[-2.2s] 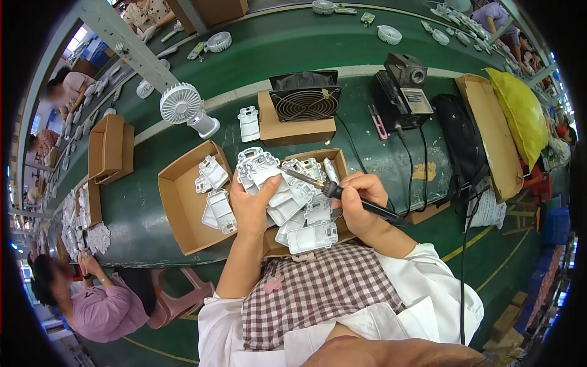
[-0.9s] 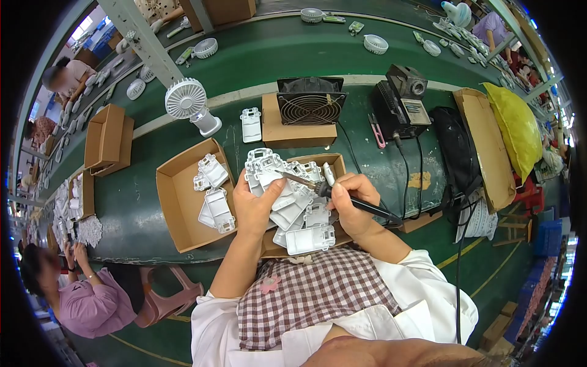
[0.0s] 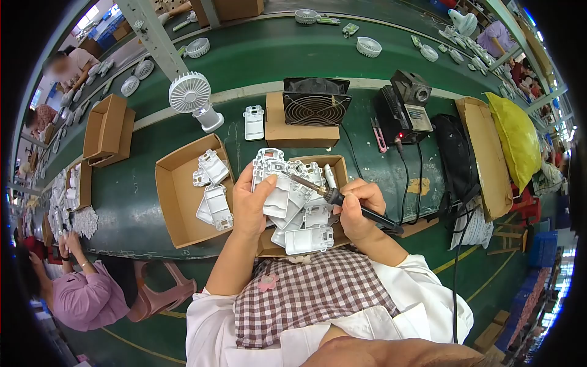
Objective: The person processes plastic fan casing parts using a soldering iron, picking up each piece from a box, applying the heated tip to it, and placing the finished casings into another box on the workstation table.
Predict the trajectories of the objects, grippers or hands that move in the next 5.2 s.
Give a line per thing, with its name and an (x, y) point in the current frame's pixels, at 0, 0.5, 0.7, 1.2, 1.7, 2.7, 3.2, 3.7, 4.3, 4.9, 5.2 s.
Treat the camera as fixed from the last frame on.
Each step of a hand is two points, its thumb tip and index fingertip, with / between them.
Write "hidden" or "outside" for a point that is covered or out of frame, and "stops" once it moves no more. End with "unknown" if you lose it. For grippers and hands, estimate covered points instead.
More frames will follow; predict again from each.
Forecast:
soldering iron with black handle: (343, 201) (338, 202) (336, 202) (333, 199) (331, 198) (335, 200) (332, 200) (334, 198) (334, 198) (342, 199) (338, 202)
stack of white plastic casings: (271, 179) (264, 173) (263, 173) (263, 172) (265, 172) (268, 170) (268, 170) (271, 172) (272, 173) (242, 178) (271, 184)
right hand: (345, 199)/(350, 197) (340, 201)/(347, 199) (339, 200)/(345, 198) (330, 196)/(338, 197) (329, 196)/(337, 196) (334, 195)/(340, 196) (330, 195)/(337, 196) (335, 193)/(341, 195) (333, 194)/(339, 194) (344, 194)/(348, 196) (341, 197)/(346, 198)

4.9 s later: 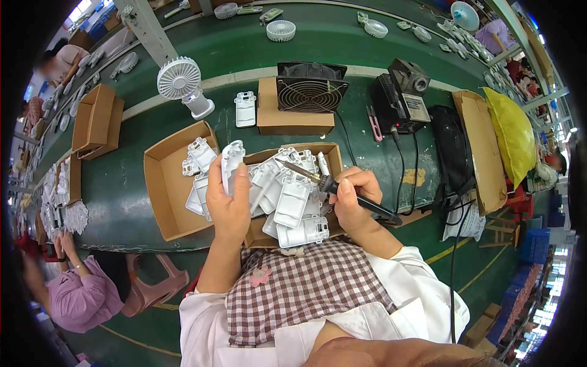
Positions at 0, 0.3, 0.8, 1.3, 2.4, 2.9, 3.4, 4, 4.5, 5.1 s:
soldering iron with black handle: (338, 189) (333, 192) (330, 191) (329, 189) (355, 183) (350, 178) (348, 178) stops
stack of white plastic casings: (232, 166) (263, 173) (264, 172) (265, 172) (284, 184) (289, 199) stops
left hand: (247, 169)/(230, 151) (265, 171)/(270, 162) (267, 170)/(273, 165) (266, 171)/(272, 166) (284, 182)/(281, 164) (280, 350)/(298, 356) (273, 338)/(293, 341) (265, 340)/(280, 345) outside (196, 366)/outside
right hand: (340, 184)/(344, 186) (336, 187)/(341, 188) (327, 185)/(334, 187) (328, 184)/(334, 186) (368, 183)/(366, 180) (368, 180)/(363, 176) (362, 178)/(359, 173) stops

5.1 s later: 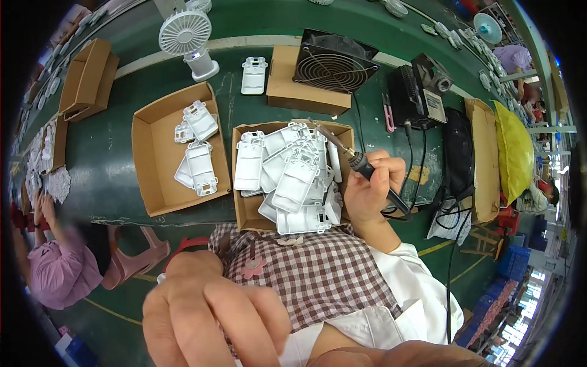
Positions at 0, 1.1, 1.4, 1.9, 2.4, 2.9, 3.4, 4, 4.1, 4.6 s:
stack of white plastic casings: (198, 153) (197, 166) (186, 173) (203, 120) (161, 143) (171, 192) (171, 204) (162, 172) (167, 168) (179, 157)
left hand: outside (195, 175)/(183, 172) (189, 175)/(182, 165) (208, 123)/(205, 121) (159, 142)/(168, 135) (162, 197)/(161, 177) (160, 214)/(156, 195) (167, 183)/(159, 182) (173, 173)/(158, 173) (189, 162)/(167, 133)
right hand: (382, 171)/(377, 165) (376, 167)/(374, 166) (372, 166)/(373, 167) (371, 165)/(371, 167) (370, 164)/(370, 167) (371, 163)/(371, 166) (377, 162)/(373, 166) (380, 164)/(375, 166) stops

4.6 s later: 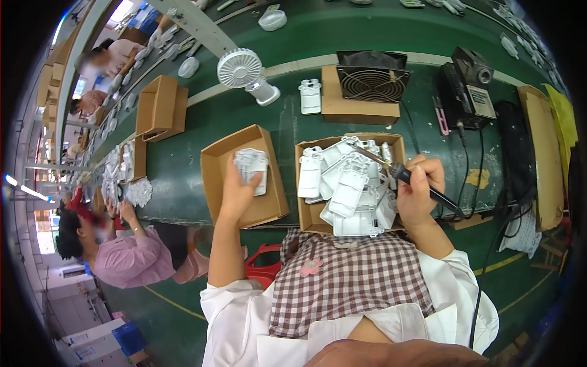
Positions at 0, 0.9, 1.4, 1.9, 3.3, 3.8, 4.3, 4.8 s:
soldering iron with black handle: (406, 177) (397, 186) (389, 183) (386, 182) (388, 183) (400, 184) (394, 186) (390, 185)
stack of white plastic casings: (251, 171) (323, 150) (312, 145) (312, 145) (318, 145) (328, 149) (318, 144) (317, 144)
left hand: (260, 174)/(240, 151) (331, 161)/(326, 134) (326, 154)/(311, 134) (327, 154)/(311, 133) (331, 157)/(314, 135) (343, 165)/(323, 135) (328, 153)/(319, 137) (327, 153)/(315, 136)
right hand: (418, 169)/(415, 172) (403, 186)/(407, 180) (391, 178)/(396, 180) (389, 177)/(394, 180) (391, 178)/(395, 181) (411, 189)/(413, 182) (396, 183)/(402, 182) (391, 178)/(395, 182)

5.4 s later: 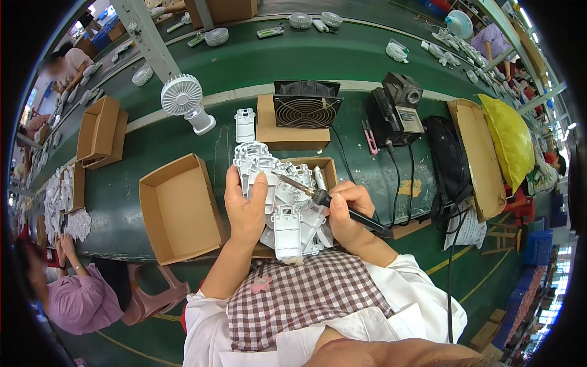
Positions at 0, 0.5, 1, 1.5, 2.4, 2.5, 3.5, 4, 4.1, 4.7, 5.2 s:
stack of white plastic casings: (254, 170) (258, 171) (260, 172) (261, 173) (246, 168) (238, 169) (252, 173) (253, 172) (254, 172) (257, 174) (261, 172)
left hand: (262, 176)/(255, 164) (266, 177)/(257, 162) (267, 177)/(255, 160) (267, 179)/(255, 163) (254, 178)/(246, 160) (248, 177)/(239, 160) (260, 180)/(249, 164) (260, 181)/(250, 164) (261, 181)/(250, 164) (265, 182)/(258, 166) (270, 184)/(258, 165)
right hand: (334, 198)/(337, 199) (332, 201)/(338, 199) (330, 200)/(336, 199) (328, 198)/(333, 200) (337, 202)/(343, 199) (337, 203)/(343, 198) (320, 201)/(327, 200) (322, 200)/(329, 200) (324, 199)/(331, 199) (323, 200)/(330, 198) (341, 202)/(343, 197)

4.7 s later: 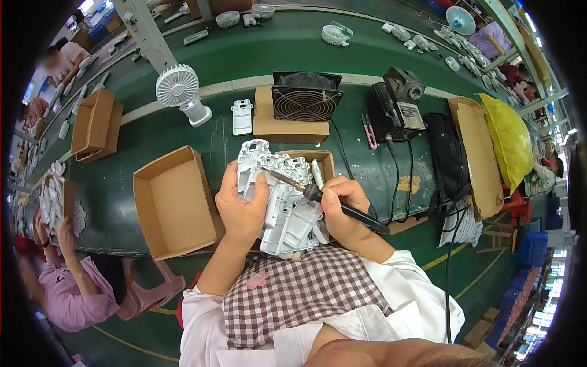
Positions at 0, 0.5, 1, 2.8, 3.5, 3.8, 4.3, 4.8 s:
soldering iron with black handle: (324, 199) (335, 199) (339, 199) hidden (339, 191) (346, 191) (387, 202) (423, 180)
stack of white plastic casings: (254, 168) (257, 166) (268, 172) (265, 175) (256, 186) (249, 187) (248, 200) hidden
cardboard box full of white casings: (287, 203) (287, 203) (287, 203) (287, 203) (287, 203) (288, 204) (302, 220) (296, 70)
left hand: (262, 177)/(255, 160) (267, 178)/(255, 159) (273, 171)/(277, 165) (265, 172)/(271, 168) (248, 194)/(242, 174) (236, 216)/(225, 190) (234, 229)/(225, 202) (152, 84)/(154, 58)
right hand: (322, 196)/(329, 195) (340, 199)/(342, 194) (354, 203)/(353, 195) unknown

